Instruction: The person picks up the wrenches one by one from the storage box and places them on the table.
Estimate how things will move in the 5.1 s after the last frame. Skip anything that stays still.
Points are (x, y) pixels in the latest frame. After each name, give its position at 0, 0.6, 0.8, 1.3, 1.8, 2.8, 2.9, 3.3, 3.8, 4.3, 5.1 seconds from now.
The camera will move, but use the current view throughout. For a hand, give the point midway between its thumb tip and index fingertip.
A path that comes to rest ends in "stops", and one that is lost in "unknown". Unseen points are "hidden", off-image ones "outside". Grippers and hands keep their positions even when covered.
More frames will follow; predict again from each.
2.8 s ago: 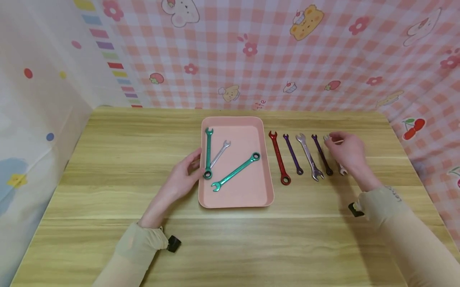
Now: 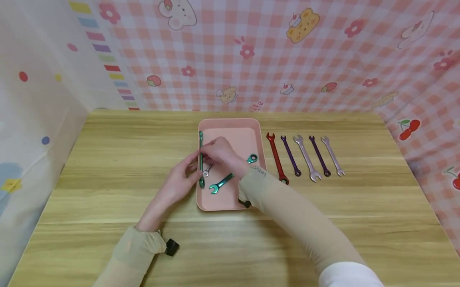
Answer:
green ratchet wrench: (201, 159) (200, 158) (201, 156) (217, 146) (271, 142) (347, 156) stops
right hand: (202, 150) (198, 147) (199, 146) (213, 136) (263, 131) (333, 145) (333, 147) (335, 150) (335, 147) (303, 134) (228, 144)

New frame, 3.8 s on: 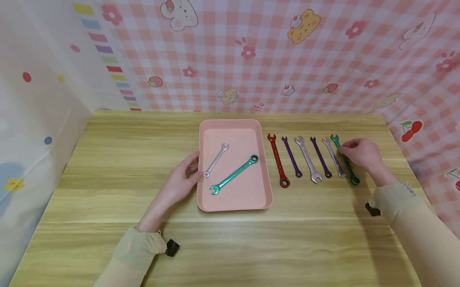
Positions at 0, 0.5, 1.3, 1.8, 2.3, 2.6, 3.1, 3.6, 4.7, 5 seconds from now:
small silver open-end wrench: (216, 160) (216, 160) (216, 160) (214, 161) (210, 159) (207, 159) (207, 160) (202, 161) (207, 160) (221, 150)
right hand: (336, 148) (304, 135) (229, 145) (220, 153) (209, 148) (207, 148) (206, 151) (202, 152) (204, 148) (216, 139)

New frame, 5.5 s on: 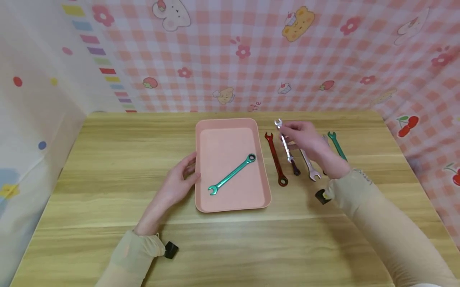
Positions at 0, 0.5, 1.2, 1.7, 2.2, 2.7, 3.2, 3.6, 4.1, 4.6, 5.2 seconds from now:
small silver open-end wrench: (285, 141) (350, 148) (354, 155) stops
green ratchet wrench: (232, 174) (232, 174) (232, 174) (232, 174) (232, 174) (232, 174) (232, 174) (232, 175) (225, 171) (216, 169) (204, 173)
right hand: (275, 130) (339, 135) (344, 144) (340, 139) (287, 134) (243, 152) (238, 155) (239, 156) (228, 150) (217, 158) (207, 163)

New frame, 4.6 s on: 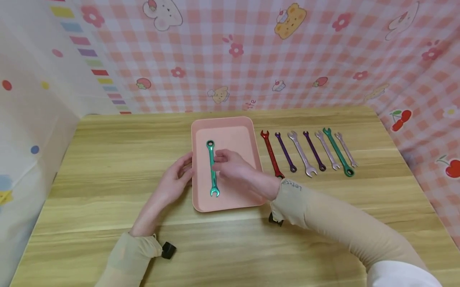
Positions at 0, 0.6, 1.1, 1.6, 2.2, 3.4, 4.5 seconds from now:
green ratchet wrench: (213, 168) (200, 173) (200, 174) (196, 173) (197, 174) (233, 153) (365, 151)
right hand: (213, 158) (203, 163) (201, 166) (196, 166) (196, 167) (229, 143) (352, 144)

